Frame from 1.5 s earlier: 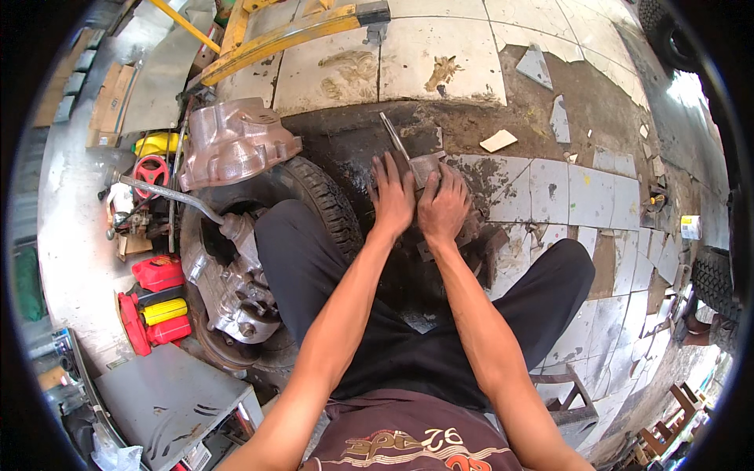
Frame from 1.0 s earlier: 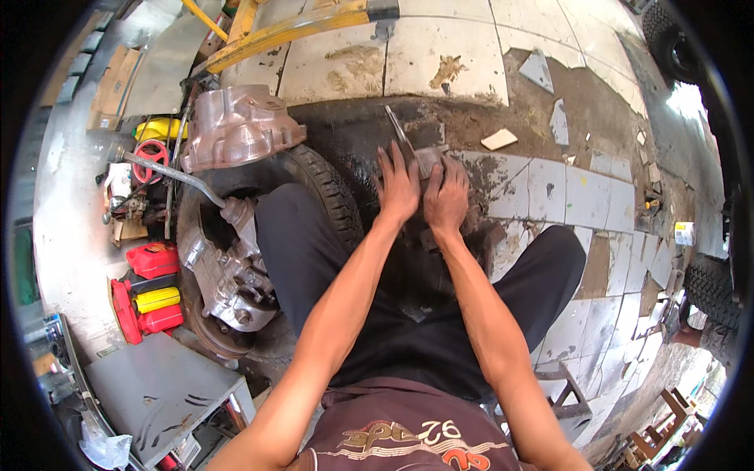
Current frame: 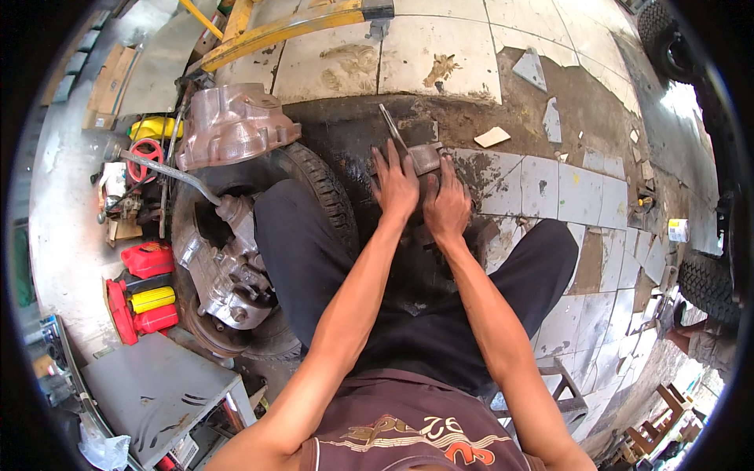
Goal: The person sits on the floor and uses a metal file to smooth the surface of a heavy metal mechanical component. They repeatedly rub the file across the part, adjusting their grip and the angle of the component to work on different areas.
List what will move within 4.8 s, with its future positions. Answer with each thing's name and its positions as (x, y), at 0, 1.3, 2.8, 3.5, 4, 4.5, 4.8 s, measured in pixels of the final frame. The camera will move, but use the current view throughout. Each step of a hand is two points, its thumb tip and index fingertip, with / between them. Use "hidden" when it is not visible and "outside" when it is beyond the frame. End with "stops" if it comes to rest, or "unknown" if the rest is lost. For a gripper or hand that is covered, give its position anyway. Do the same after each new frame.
dark brown piece of sandpaper: (398, 153) (404, 159) (408, 146) (385, 156) (374, 151) (382, 161) (387, 165)
left hand: (410, 169)/(388, 151) (418, 165)/(395, 147) (415, 164)/(393, 143) (403, 160)/(382, 142) (388, 157)/(378, 147) (398, 165)/(393, 160) (405, 171)/(390, 165)

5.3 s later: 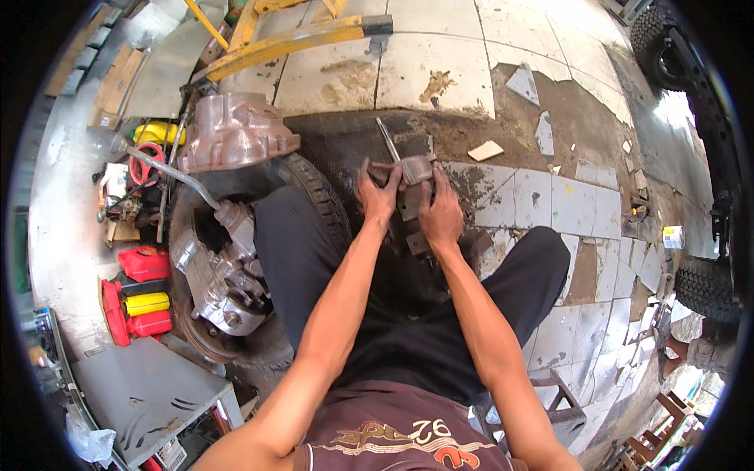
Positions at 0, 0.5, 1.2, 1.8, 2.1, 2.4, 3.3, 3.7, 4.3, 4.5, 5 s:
left hand: (405, 177)/(371, 165) (405, 169)/(382, 156) (399, 169)/(368, 159) (396, 167)/(365, 155) (402, 171)/(372, 161) (402, 171)/(377, 162) (396, 177)/(375, 167) (409, 176)/(375, 158) (411, 165)/(369, 146) (409, 174)/(374, 155) (399, 176)/(373, 165)

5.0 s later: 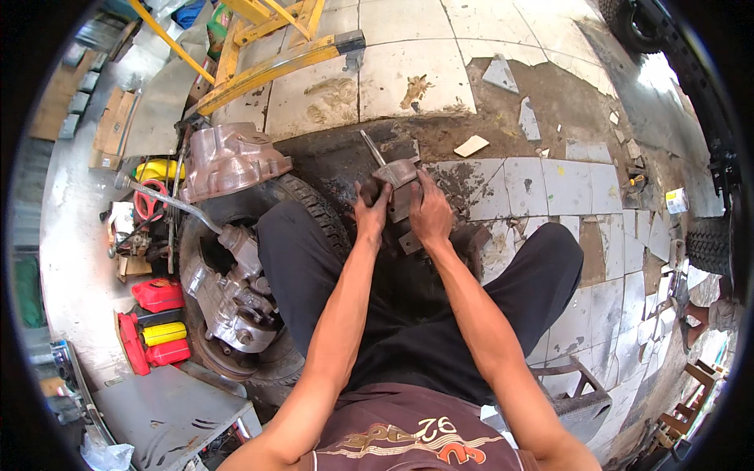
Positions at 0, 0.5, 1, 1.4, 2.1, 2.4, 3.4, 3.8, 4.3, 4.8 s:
dark brown piece of sandpaper: (371, 188) (390, 185) (380, 184) (367, 171) (388, 183) (369, 169) (373, 177) (371, 177) (374, 178) (383, 166)
left hand: (386, 184)/(361, 178) (398, 182)/(364, 176) (391, 177)/(365, 174) (389, 173)/(358, 167) (398, 178)/(364, 169) (385, 167)/(353, 162) (380, 171)/(364, 164) (377, 170)/(364, 166) (387, 177)/(364, 174) (400, 174)/(366, 164)

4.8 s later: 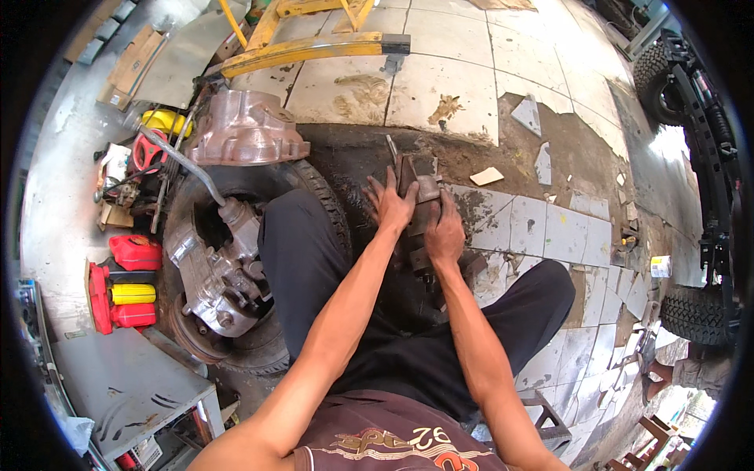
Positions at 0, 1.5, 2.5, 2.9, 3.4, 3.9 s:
dark brown piece of sandpaper: (406, 175) (403, 194) (401, 189) (399, 201) (402, 195) (384, 186)
left hand: (422, 188)/(389, 169) (418, 194)/(389, 179) (414, 198)/(381, 187) (412, 197)/(381, 184) (413, 201)/(376, 194) (388, 180)/(385, 178)

